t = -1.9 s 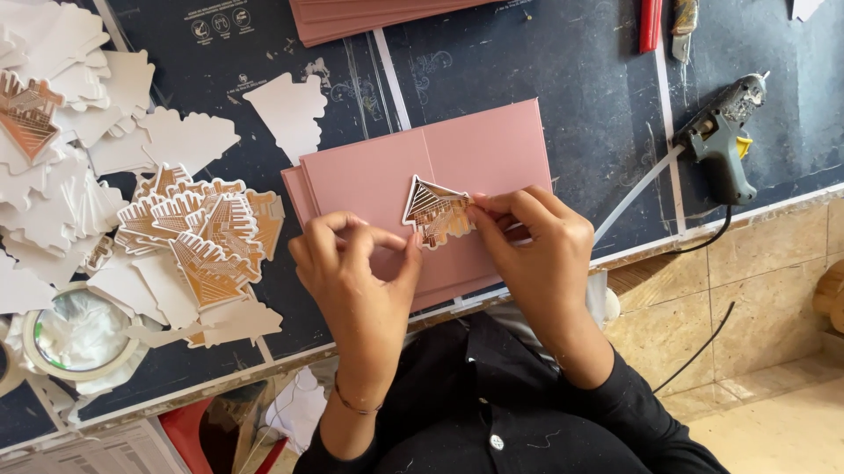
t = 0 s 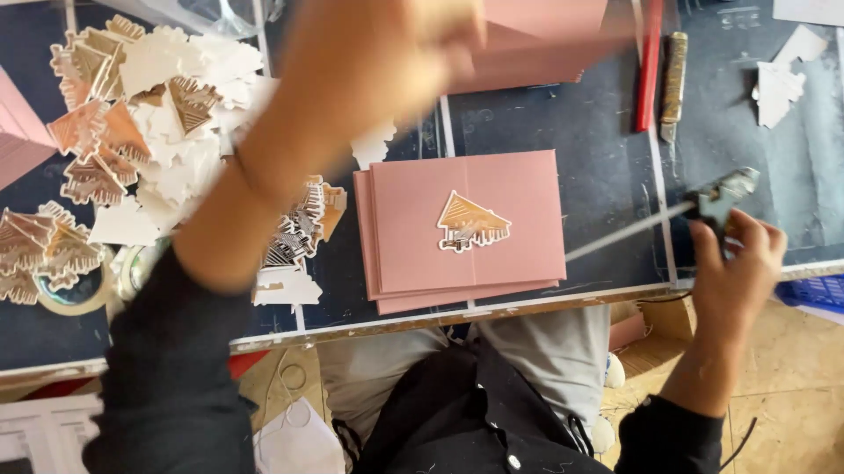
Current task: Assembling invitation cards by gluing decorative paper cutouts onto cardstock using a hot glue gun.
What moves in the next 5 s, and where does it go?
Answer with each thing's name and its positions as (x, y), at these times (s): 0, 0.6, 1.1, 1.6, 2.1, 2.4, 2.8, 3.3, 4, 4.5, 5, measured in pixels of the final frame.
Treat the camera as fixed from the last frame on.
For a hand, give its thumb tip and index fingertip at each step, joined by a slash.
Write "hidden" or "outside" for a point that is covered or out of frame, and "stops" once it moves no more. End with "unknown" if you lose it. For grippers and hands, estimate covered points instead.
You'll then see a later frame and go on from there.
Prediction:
hot glue gun: (720, 200) (751, 251) (689, 269) (525, 312) (517, 309) (518, 316) (533, 290) (661, 223) (682, 200) stops
gold house-shaped paper cutout: hidden (267, 241) (283, 264) (415, 270) (415, 257) (414, 251) (435, 259) (440, 226) (440, 207) (451, 212) (447, 206)
pink folded invitation card: (547, 33) (449, 222) stops
left hand: (449, 54)/(460, 52) (299, 237)/(246, 221) (243, 267)/(263, 275) (412, 278)/(404, 267) (409, 272)/(395, 262) (402, 266)/(389, 256) (426, 274)/(411, 262) (422, 242)/(410, 242) (460, 240)/(439, 243) (435, 244)/(421, 252) (431, 241)/(418, 254)
right hand: (698, 223)/(728, 214) (768, 277)/(751, 233) (663, 305)/(657, 243) (495, 325)/(522, 314) (490, 316)/(523, 317) (496, 321)/(529, 325) (505, 290)/(543, 305) (631, 247)/(673, 228) (467, 261)/(463, 257) (486, 236)/(496, 226) (481, 230)/(491, 220)

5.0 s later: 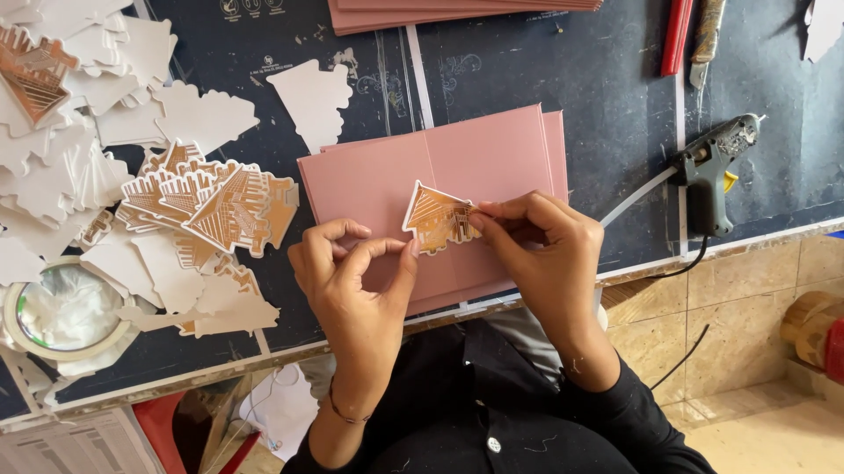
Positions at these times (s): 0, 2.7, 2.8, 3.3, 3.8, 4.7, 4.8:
hot glue gun: (713, 163) (711, 160) (723, 159) (785, 193) (781, 269) (576, 311) (566, 328)
gold house-shaped paper cutout: (439, 219) (452, 314) (452, 314) hidden hidden hidden hidden
gold house-shaped paper cutout: hidden hidden hidden hidden (218, 295) (172, 268) (185, 281)
pink folded invitation card: hidden outside (513, 83) (463, 248) stops
left hand: (414, 237)/(400, 254) outside (446, 151)/(507, 146) (287, 202)/(228, 173) (185, 323)/(188, 313) (197, 265)/(170, 270) (178, 294)/(182, 270)
right hand: (474, 217)/(487, 206) (694, 190)/(728, 171) (702, 193)/(727, 180) (756, 233)/(741, 199) (748, 311)/(716, 261) (548, 337)/(545, 290) (532, 355)/(528, 308)

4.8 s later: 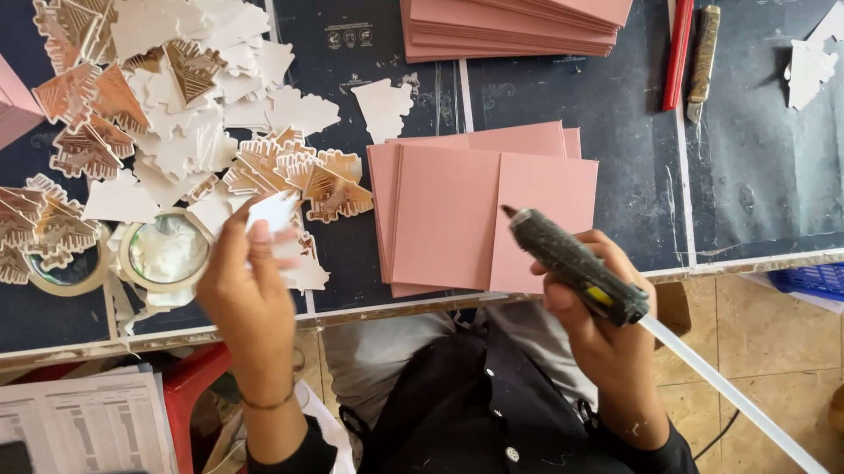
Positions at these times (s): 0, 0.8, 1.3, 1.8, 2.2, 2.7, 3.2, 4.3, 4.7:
hot glue gun: (576, 266) (561, 267) (576, 264) (578, 268) (745, 174) (739, 178) stops
gold house-shaped paper cutout: (272, 216) (482, 220) (486, 214) (491, 196) (490, 168) (531, 168) (530, 175) (477, 198) (477, 198)
pink folded invitation card: (494, 220) (494, 220) (494, 220) (494, 220) (494, 220) (494, 220) (473, 210) stops
left hand: (267, 222)/(269, 209) (453, 249)/(439, 249) (450, 244)/(433, 243) (446, 226)/(435, 224) (445, 203)/(444, 199) (504, 217)/(477, 220) (469, 236)/(471, 213) (456, 240)/(438, 255) (457, 239)/(437, 256)
right hand: (547, 287)/(545, 263) (539, 277)/(557, 285) (553, 274)/(576, 284) (571, 272)/(599, 282) (724, 211)/(778, 169) (520, 208)/(524, 206) (558, 208)/(569, 198) (503, 226)/(513, 215) (501, 224)/(512, 214)

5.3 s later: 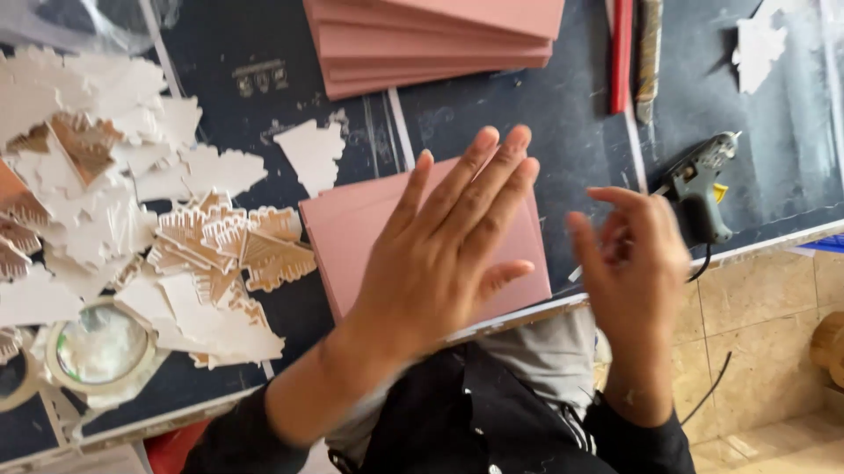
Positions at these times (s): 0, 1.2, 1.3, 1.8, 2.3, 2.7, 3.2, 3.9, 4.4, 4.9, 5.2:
hot glue gun: (699, 178) (720, 167) (755, 168) (745, 214) (676, 237) (666, 243) (653, 244) (658, 241) (585, 346) (535, 356) (523, 364)
gold house-shaped paper cutout: hidden hidden hidden hidden hidden hidden (272, 295) (276, 284) (318, 315) (426, 332) (409, 313)
pink folded invitation card: hidden hidden (455, 154) (428, 257) stops
right hand: (577, 212)/(592, 197) (697, 193)/(728, 182) (726, 196)/(746, 184) (719, 249)/(727, 213) (653, 287)/(654, 252) (643, 290)/(641, 256) (630, 292)/(630, 254) (657, 298)/(628, 249) (546, 370)/(556, 308) (495, 376)/(524, 356) (491, 373)/(526, 370)

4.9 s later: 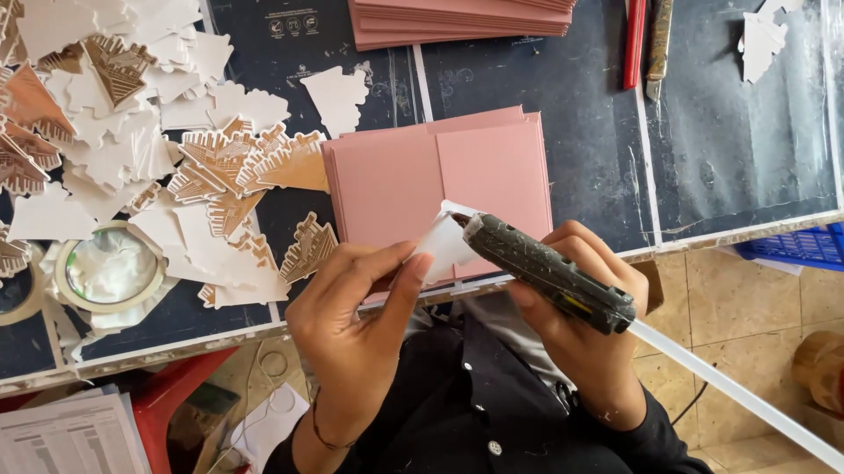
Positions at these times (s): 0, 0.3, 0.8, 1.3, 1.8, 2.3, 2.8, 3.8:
hot glue gun: (547, 271) (534, 282) (549, 255) (649, 185) (687, 152) stops
gold house-shaped paper cutout: (446, 240) (432, 219) (441, 223) (441, 191) (427, 177) (457, 186) (449, 207) (443, 207)
left hand: (420, 259)/(410, 249) (399, 244)/(390, 229) (416, 242)/(404, 229) (408, 208)/(402, 197) (417, 209)/(415, 212) (423, 209)/(405, 206) (427, 220)/(405, 235) (428, 225)/(404, 240)
right hand: (509, 283)/(534, 279) (504, 287)/(535, 295) (516, 259)/(553, 276) (614, 214)/(659, 191) (549, 206)/(560, 175) (487, 210)/(496, 196) (479, 218)/(484, 206) (474, 213)/(482, 203)

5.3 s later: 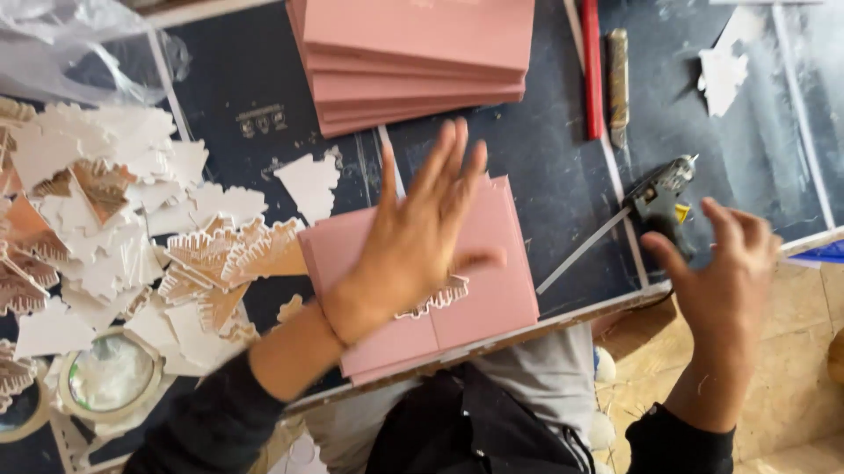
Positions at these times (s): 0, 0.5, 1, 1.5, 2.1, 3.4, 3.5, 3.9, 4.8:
hot glue gun: (662, 200) (661, 197) (690, 187) (716, 291) (566, 348) (513, 371) (513, 369) (650, 215) (645, 216)
gold house-shaped paper cutout: (290, 309) (290, 309) (290, 309) (294, 337) (319, 330) (394, 359) (391, 353) (397, 294) (421, 285)
pink folded invitation card: (419, 26) (423, 43) (427, 64) (413, 280) stops
right hand: (650, 239)/(704, 201) (639, 226)/(683, 193) (682, 215)/(706, 199) (734, 291)/(722, 252) (554, 369)/(568, 315) (489, 380)/(524, 364) (489, 377)/(525, 367) (635, 261)/(662, 228) (462, 294)/(466, 279)

